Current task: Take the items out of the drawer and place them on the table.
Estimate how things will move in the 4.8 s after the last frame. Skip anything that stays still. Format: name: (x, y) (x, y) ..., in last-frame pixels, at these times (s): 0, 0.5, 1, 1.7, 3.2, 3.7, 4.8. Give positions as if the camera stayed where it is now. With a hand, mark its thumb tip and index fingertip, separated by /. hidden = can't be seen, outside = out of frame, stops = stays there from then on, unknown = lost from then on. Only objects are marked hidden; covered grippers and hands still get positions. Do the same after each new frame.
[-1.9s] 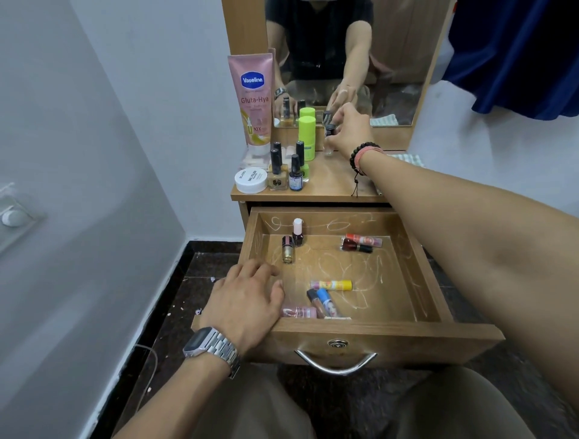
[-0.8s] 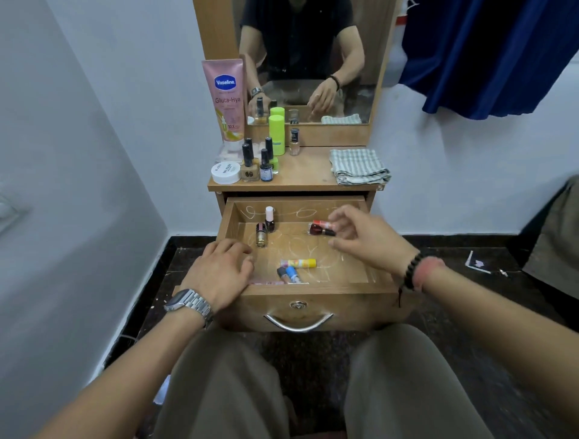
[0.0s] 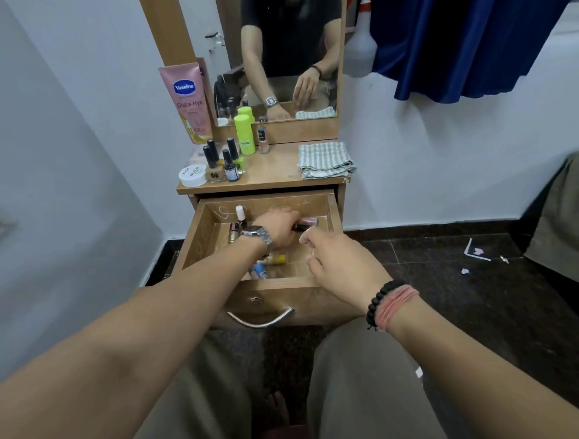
dark red bottle with black cap: (302, 228) (305, 228) (303, 184) (283, 137) (278, 141) stops
pink lip balm with red base: (308, 221) (308, 221) (308, 221) (308, 221) (308, 221) (296, 256) (296, 122)
left hand: (296, 233)/(297, 225) (300, 228)/(302, 222) (307, 172)/(303, 167) (287, 125)/(283, 121) (293, 120)/(294, 122) (288, 255)/(290, 246) (304, 111)/(290, 105)
right hand: (308, 249)/(298, 231) (299, 249)/(289, 233) (291, 261)/(281, 249) (287, 260)/(279, 244) (334, 252)/(318, 242) (339, 251)/(324, 244) (319, 253)/(307, 240)

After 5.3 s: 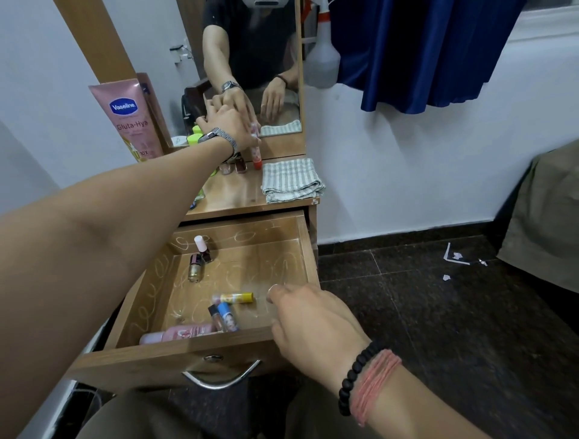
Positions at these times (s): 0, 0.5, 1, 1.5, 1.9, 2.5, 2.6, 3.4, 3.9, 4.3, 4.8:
dark nail polish with white cap: (203, 248) (203, 248) (203, 248) (201, 251) (204, 253) (214, 172) (210, 163) (207, 173) stops
pink bottle with lilac cap: (178, 334) (178, 334) (178, 334) (178, 334) (178, 334) (178, 334) (178, 334) (178, 334) (178, 334) (178, 334) (182, 320)
left hand: (262, 140)/(244, 134) (262, 139)/(243, 133) (238, 120)/(233, 128) (194, 239)/(198, 234) (201, 246)/(200, 242) (215, 152)/(208, 147) (210, 140)/(203, 136) (210, 158)/(195, 159) (231, 158)/(232, 154) (183, 330)/(191, 322) (196, 320)/(187, 307)
right hand: (277, 303)/(264, 285) (274, 304)/(263, 284) (272, 310)/(263, 291) (274, 312)/(267, 297) (277, 311)/(269, 299) (273, 310)/(265, 297) (272, 311)/(265, 298) (272, 311)/(265, 295) (273, 311)/(267, 299) (271, 312)/(264, 304) (270, 311)/(262, 301)

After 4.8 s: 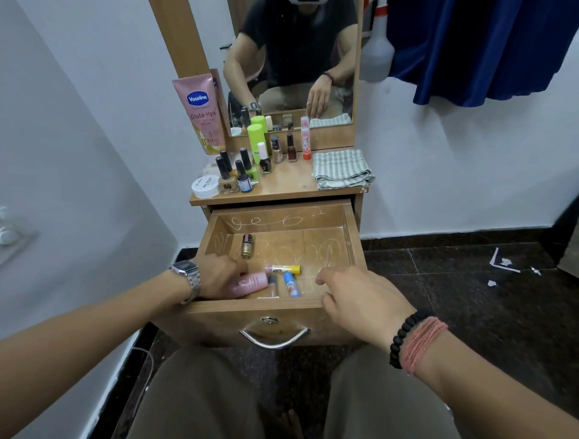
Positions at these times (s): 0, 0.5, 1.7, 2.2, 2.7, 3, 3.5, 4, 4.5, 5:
pink bottle with lilac cap: (246, 285) (272, 159) (355, 142) (356, 144) (344, 145) stops
nail polish with gold cap: (247, 245) (247, 245) (247, 245) (247, 245) (247, 245) (247, 245) (253, 250) (286, 189) (286, 145) (285, 160)
left hand: (251, 290)/(243, 279) (266, 174)/(265, 151) (344, 139)/(340, 145) (338, 143)/(351, 145) (351, 144)/(349, 152) (284, 210)/(289, 212) (248, 245)/(251, 240) (290, 200)/(287, 184) (284, 141)/(285, 130) (285, 154)/(282, 148)
right hand: (326, 282)/(316, 275) (327, 282)/(314, 273) (325, 283)/(319, 274) (321, 326)/(328, 316) (338, 280)/(323, 268) (345, 278)/(324, 265) (340, 277)/(324, 272) (338, 280)/(322, 274) stops

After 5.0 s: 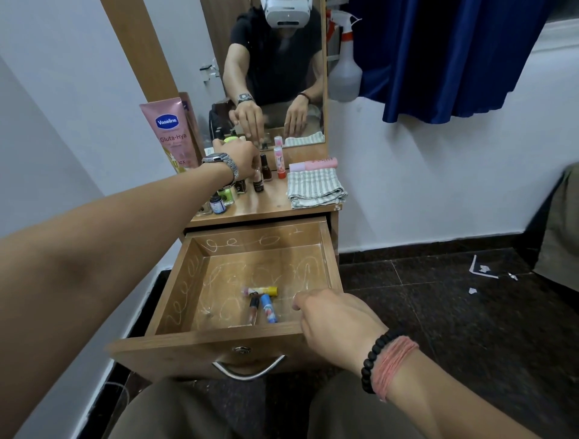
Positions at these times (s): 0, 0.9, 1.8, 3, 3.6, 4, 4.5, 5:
yellow lip balm: (261, 291) (261, 291) (282, 191) (272, 175) stops
blue lip balm: (269, 308) (269, 308) (269, 308) (269, 308) (269, 308) (269, 312) (286, 216) (276, 182)
left hand: (258, 174)/(255, 168) (287, 194)/(291, 191) (281, 183)/(284, 177) (269, 156)/(274, 151) (273, 291)/(287, 289) (262, 314)/(274, 305) (287, 224)/(285, 213) (280, 182)/(272, 175)
right hand: (309, 308)/(293, 296) (308, 306)/(291, 295) (304, 311)/(287, 300) (302, 311)/(290, 301) (300, 311)/(286, 300) (296, 311)/(286, 304) (300, 313)/(291, 307) (297, 312)/(291, 311)

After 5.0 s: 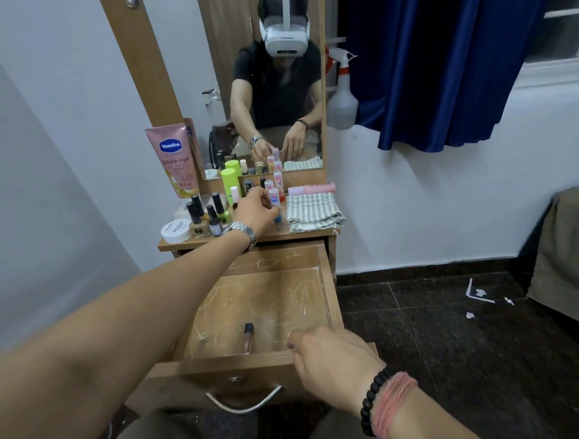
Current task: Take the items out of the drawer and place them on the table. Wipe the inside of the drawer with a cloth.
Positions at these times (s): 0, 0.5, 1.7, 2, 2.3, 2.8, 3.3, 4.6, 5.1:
brown lip gloss with black cap: (248, 338) (248, 338) (248, 338) (248, 338) (256, 328) (274, 287) (248, 204) (240, 213) (240, 213)
green and white checked cloth: (314, 211) (314, 211) (314, 211) (314, 211) (314, 211) (314, 211) (314, 211) (314, 211) (325, 223)
left hand: (279, 206)/(271, 199) (277, 207)/(266, 201) (240, 346)/(238, 349) (232, 336)/(224, 344) (243, 346)/(232, 364) (243, 344)/(227, 363) (241, 343)/(240, 355) (247, 346)/(245, 355) (244, 338)/(244, 347)
right hand: (296, 341)/(289, 339) (297, 340)/(288, 339) (242, 333)/(249, 347) (233, 331)/(242, 341) (240, 326)/(258, 339) (261, 295)/(273, 298) (237, 203)/(246, 205) (303, 210)/(318, 202) (327, 223)/(333, 205)

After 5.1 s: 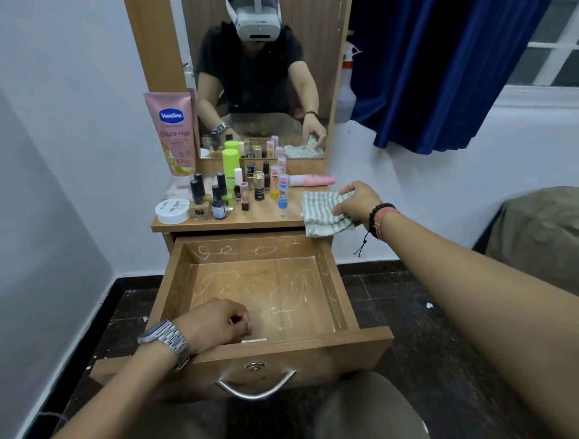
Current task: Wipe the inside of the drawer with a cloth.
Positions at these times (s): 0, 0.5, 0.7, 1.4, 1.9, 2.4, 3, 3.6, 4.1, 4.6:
green and white checked cloth: (327, 213) (365, 313) (360, 315) (391, 265) (269, 301) (287, 317) (295, 306) (262, 301) (232, 308) (207, 327)
left hand: (253, 323)/(253, 332) (378, 325)/(361, 274) (355, 317)/(345, 277) (316, 340)/(309, 341) (278, 330)/(280, 333) (246, 327)/(242, 341) (248, 325)/(239, 341) (251, 322)/(235, 342) (156, 310)/(168, 293) (149, 318)/(166, 284)
right hand: (334, 212)/(340, 195) (360, 284)/(361, 259) (360, 314)/(357, 266) (383, 258)/(371, 251) (270, 315)/(266, 287) (298, 298)/(291, 303) (301, 276)/(295, 284) (273, 278)/(263, 287) (246, 325)/(232, 295) (213, 327)/(199, 313)

